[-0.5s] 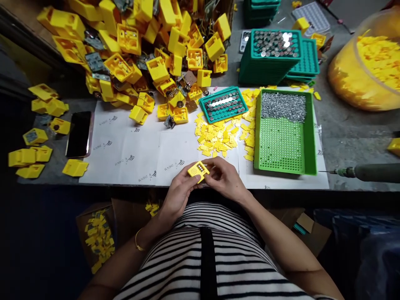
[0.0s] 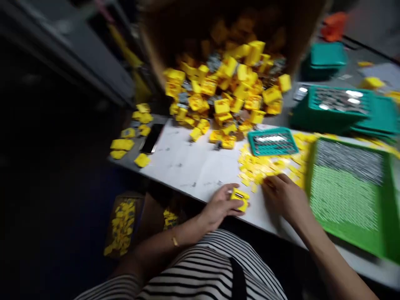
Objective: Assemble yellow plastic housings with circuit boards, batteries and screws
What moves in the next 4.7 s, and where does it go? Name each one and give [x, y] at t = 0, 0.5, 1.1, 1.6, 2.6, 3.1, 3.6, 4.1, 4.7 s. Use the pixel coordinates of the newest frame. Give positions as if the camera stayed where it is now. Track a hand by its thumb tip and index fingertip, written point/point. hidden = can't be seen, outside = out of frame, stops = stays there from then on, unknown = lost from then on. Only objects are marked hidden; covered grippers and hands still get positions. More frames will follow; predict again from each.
yellow plastic housing: [240, 200] [244, 205] [233, 196] [242, 202] [266, 227] [295, 256] [302, 255] [299, 251] [303, 250]
small flat yellow battery cover: hidden hidden [251, 196] [245, 199] [269, 229] [300, 262] [307, 261] [306, 256] [310, 256]
left hand: [245, 200]/[238, 188] [251, 191]/[251, 196] [233, 189]/[238, 187] [239, 192]/[245, 191] [270, 218]/[272, 219] [307, 253]/[302, 250] [317, 253]/[309, 251] [312, 246]/[307, 246] [319, 247]/[313, 247]
right hand: [263, 182]/[263, 183] [255, 202]/[253, 193] [256, 199]/[257, 193] [247, 200]/[246, 197] unknown

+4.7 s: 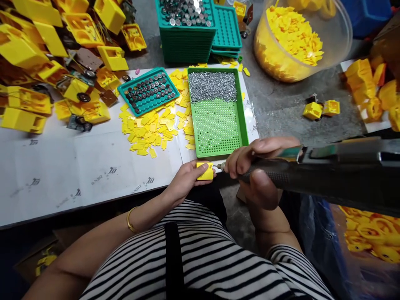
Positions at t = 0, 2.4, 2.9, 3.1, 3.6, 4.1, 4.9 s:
yellow plastic housing: [24, 121] [24, 121] [30, 115] [36, 139] [75, 175] [84, 174] [95, 181]
small circuit board with wired speaker: hidden hidden hidden hidden [85, 147] [100, 150] [101, 159]
left hand: [211, 162]/[213, 164] [34, 150]/[39, 141] [33, 124]/[28, 106] [45, 151]/[45, 132] [85, 185]/[59, 164] [88, 181]/[84, 168] [96, 190]/[97, 175]

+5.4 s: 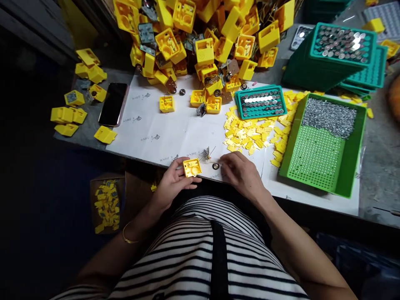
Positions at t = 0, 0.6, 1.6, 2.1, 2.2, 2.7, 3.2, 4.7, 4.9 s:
yellow plastic housing: [192, 167] [194, 170] [335, 270] outside hidden hidden hidden hidden hidden
small circuit board with wired speaker: [206, 154] [204, 154] [346, 256] hidden hidden hidden hidden hidden hidden
yellow plastic housing: [167, 103] [167, 103] [167, 103] [167, 103] [167, 103] [167, 103] [167, 103] [183, 167] [187, 172]
left hand: [197, 176]/[190, 160] [196, 179]/[191, 161] [282, 227]/[290, 196] unknown
right hand: [225, 164]/[219, 161] [208, 157]/[207, 154] [337, 256]/[318, 235] outside outside [367, 232]/[356, 223] [217, 93]/[224, 76] [193, 141]/[187, 138] [197, 143]/[195, 143]

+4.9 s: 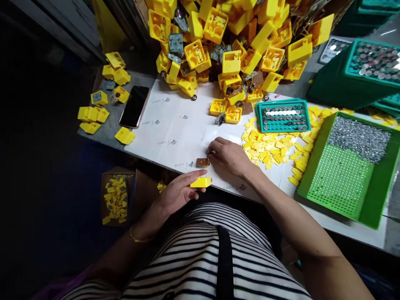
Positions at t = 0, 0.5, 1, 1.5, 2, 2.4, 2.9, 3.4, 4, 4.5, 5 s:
yellow plastic housing: [201, 182] [215, 206] [218, 198] [220, 184] [220, 183] [220, 184] [220, 185] [221, 195] [217, 181] [221, 186] [224, 194]
small circuit board with wired speaker: [202, 163] [215, 180] [213, 175] [222, 170] [225, 166] [228, 168] [232, 172] [237, 181] [230, 191] [231, 196] [237, 197]
left hand: [198, 176]/[207, 172] [214, 194]/[223, 193] [213, 192]/[222, 185] [220, 182]/[224, 169] [220, 182]/[225, 170] [221, 184]/[225, 172] [230, 193]/[227, 177] [232, 201]/[229, 186] [224, 184]/[224, 175] [224, 188]/[227, 176] [231, 207]/[234, 184]
right hand: [212, 155]/[210, 153] [230, 179]/[227, 173] [232, 176]/[229, 173] [234, 185]/[233, 183] [232, 188]/[229, 184] [230, 188]/[227, 188] [230, 193]/[224, 191] [238, 186]/[237, 174] [231, 194]/[227, 190] [232, 199]/[229, 194] [238, 199]/[240, 198]

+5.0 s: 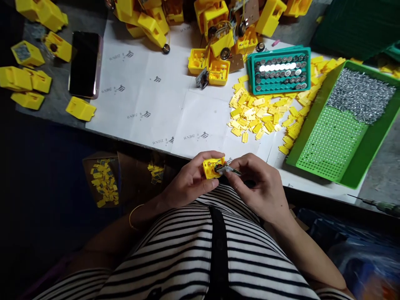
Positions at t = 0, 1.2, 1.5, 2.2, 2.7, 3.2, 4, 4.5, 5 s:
yellow plastic housing: [214, 167] [210, 175] [212, 182] [212, 188] [212, 181] [210, 183] [206, 181] [209, 170] [209, 175]
small circuit board with wired speaker: [226, 169] [213, 181] [216, 184] [214, 189] [233, 180] [230, 171] [226, 164] [219, 180] [212, 197]
left hand: [219, 180]/[224, 156] [216, 183]/[221, 166] [218, 192]/[223, 171] [213, 197]/[224, 174] [218, 185]/[221, 169] [215, 173]/[219, 171] [218, 176]/[217, 171] [205, 163]/[216, 155] [215, 175]/[218, 169]
right hand: [227, 171]/[229, 171] [219, 182]/[211, 176] [222, 182]/[213, 176] [216, 185]/[208, 180] [238, 179]/[234, 177] [236, 177]/[231, 162] [230, 174]/[227, 167] [219, 185]/[212, 183] [224, 195]/[214, 198]

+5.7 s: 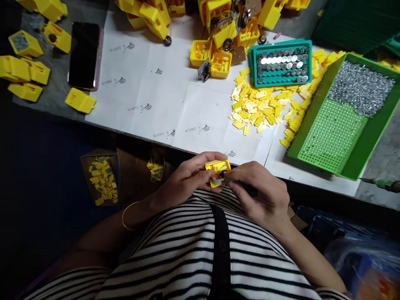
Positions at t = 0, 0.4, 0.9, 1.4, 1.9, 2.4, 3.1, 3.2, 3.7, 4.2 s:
yellow plastic housing: [218, 172] [217, 174] [218, 175] [222, 176] [221, 180] [219, 175] [221, 172] [222, 171] [232, 170] [237, 170]
small circuit board with wired speaker: [219, 178] [220, 176] [223, 176] [225, 179] [223, 181] [220, 177] [221, 173] [222, 172] [233, 171] [238, 171]
left hand: [218, 170]/[226, 159] [217, 182]/[226, 160] [219, 186]/[230, 164] [225, 185]/[233, 161] [218, 183]/[232, 161] [223, 179]/[231, 158] [225, 173]/[230, 159] [225, 171]/[230, 157] [235, 166]/[241, 155] [242, 169]/[246, 156]
right hand: [230, 183]/[223, 178] [228, 177]/[222, 167] [230, 177]/[227, 167] [233, 180]/[224, 168] [233, 180]/[222, 167] [233, 177]/[224, 169] [234, 173]/[224, 167] [233, 170]/[223, 162] [243, 164]/[236, 162] [248, 168]/[239, 161]

